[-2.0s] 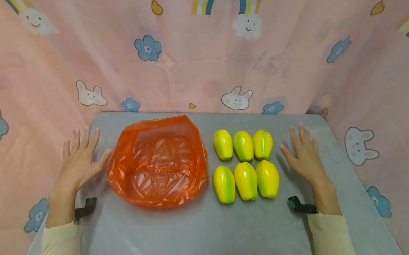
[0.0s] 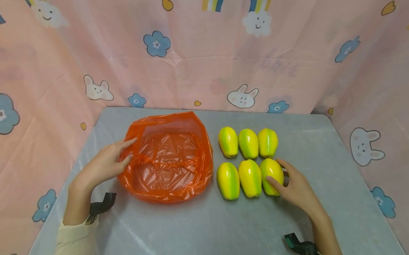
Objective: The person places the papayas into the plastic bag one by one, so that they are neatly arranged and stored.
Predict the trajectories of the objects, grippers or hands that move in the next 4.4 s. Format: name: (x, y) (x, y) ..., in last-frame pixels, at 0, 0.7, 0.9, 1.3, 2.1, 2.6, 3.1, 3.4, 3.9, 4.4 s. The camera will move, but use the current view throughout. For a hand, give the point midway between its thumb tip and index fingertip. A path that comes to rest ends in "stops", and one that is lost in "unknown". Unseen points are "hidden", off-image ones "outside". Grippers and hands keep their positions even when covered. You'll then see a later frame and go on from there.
yellow-green papaya: (272, 176) (273, 169) (272, 164) (263, 156) (237, 149) (222, 144) (209, 140) (203, 139) (186, 136) (173, 130)
right hand: (275, 167) (277, 160) (276, 157) (269, 149) (243, 141) (227, 137) (215, 132) (209, 131) (192, 127) (179, 122)

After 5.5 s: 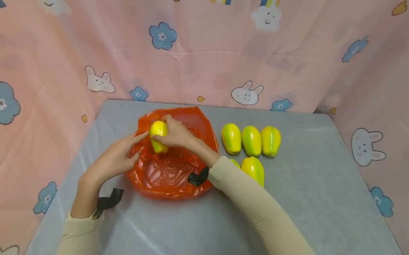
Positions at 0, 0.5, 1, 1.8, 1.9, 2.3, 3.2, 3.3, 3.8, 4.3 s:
yellow-green papaya: (159, 137) (154, 140) (153, 141) stops
right hand: (164, 129) (160, 133) (158, 134) (160, 132) (160, 132) (165, 131) (200, 138) (207, 139) (229, 148) (243, 152)

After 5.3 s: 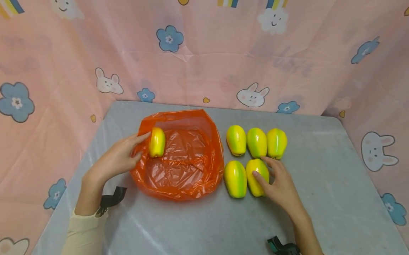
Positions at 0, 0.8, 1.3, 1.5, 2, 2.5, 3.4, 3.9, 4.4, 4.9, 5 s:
yellow-green papaya: (258, 177) (257, 176) (259, 171) (261, 168) (255, 161) (244, 153) (220, 139) (204, 131) (186, 131) (175, 132) (174, 134)
right hand: (262, 164) (261, 167) (266, 161) (266, 159) (262, 150) (251, 145) (228, 134) (211, 125) (191, 124) (181, 125) (180, 127)

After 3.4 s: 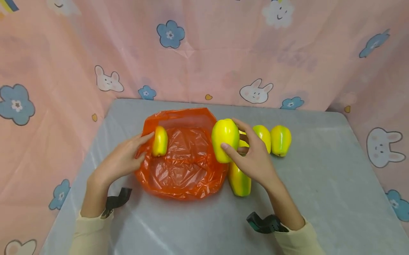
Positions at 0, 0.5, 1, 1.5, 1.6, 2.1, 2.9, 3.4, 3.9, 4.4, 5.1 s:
yellow-green papaya: (226, 140) (208, 133) (189, 132) (178, 132) (177, 134) (175, 140) stops
right hand: (232, 133) (215, 124) (194, 123) (183, 124) (183, 126) (181, 132) (182, 132) (185, 132) (192, 135) (204, 139) (223, 147)

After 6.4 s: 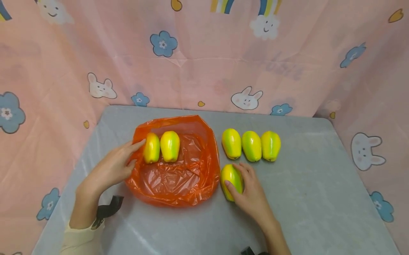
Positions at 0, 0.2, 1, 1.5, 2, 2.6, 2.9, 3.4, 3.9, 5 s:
yellow-green papaya: (231, 182) (232, 182) (232, 181) (233, 175) (229, 165) (224, 156) (219, 152) (212, 145) (201, 138) (188, 136)
right hand: (235, 173) (234, 174) (239, 173) (242, 169) (239, 159) (235, 151) (231, 147) (222, 140) (209, 132) (193, 129)

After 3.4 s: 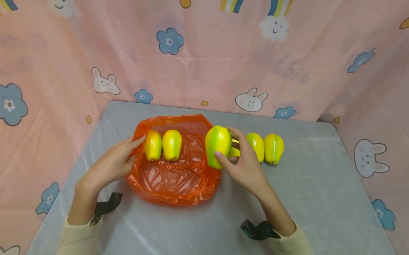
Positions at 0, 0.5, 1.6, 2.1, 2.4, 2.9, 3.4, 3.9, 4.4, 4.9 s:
yellow-green papaya: (219, 147) (206, 138) (191, 136) (186, 135) (189, 137) (190, 141) (191, 142) stops
right hand: (226, 141) (213, 132) (197, 128) (193, 127) (194, 129) (195, 132) (196, 135) (197, 135) (204, 135) (226, 135)

